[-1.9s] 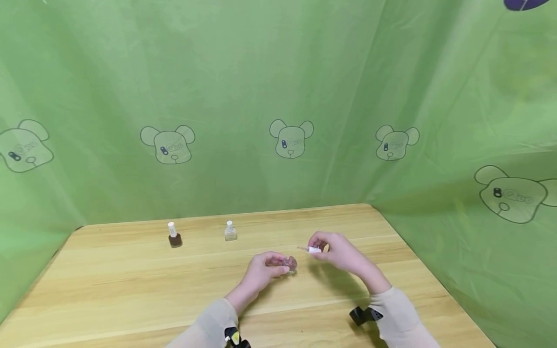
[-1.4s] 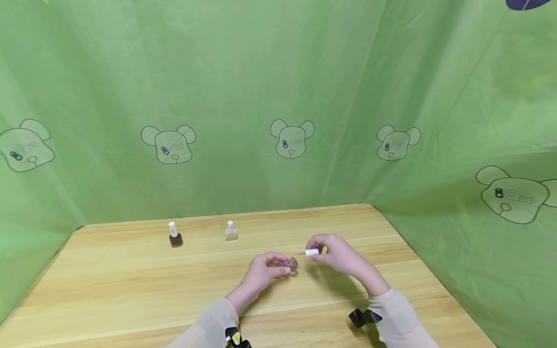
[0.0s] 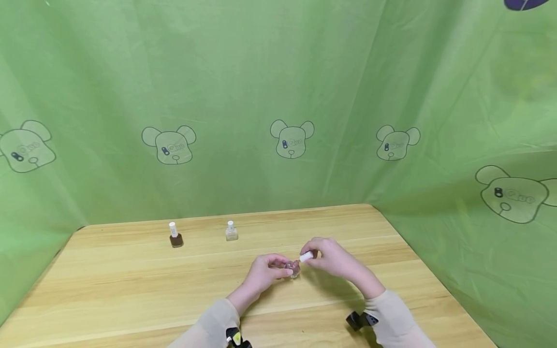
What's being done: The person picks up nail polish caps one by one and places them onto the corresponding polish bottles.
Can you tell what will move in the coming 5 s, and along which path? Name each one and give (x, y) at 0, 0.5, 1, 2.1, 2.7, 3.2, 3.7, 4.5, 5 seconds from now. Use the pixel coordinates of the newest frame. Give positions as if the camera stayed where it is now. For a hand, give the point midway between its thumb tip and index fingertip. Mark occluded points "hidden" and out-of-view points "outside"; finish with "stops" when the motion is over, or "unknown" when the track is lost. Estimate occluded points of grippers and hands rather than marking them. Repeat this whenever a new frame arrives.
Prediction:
white nail polish cap with brush: (306, 256) (301, 260) (300, 262) (297, 256) stops
right hand: (317, 258) (312, 261) (310, 264) (308, 253) (310, 255) (307, 249) (308, 253) (306, 250) (308, 254)

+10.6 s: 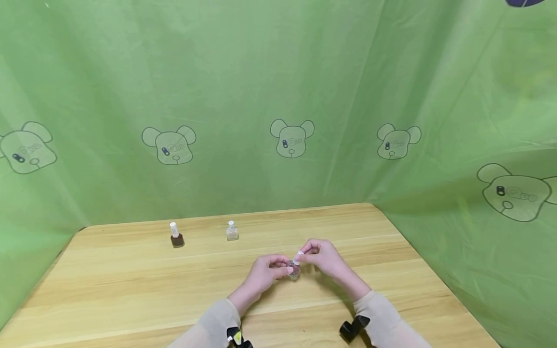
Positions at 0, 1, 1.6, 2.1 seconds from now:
pink nail polish bottle: (294, 271) (291, 252) (289, 235) hidden
white nail polish cap with brush: (298, 257) (294, 240) (292, 225) hidden
left hand: (305, 264) (303, 249) (301, 233) unknown
right hand: (312, 255) (327, 235) (350, 223) unknown

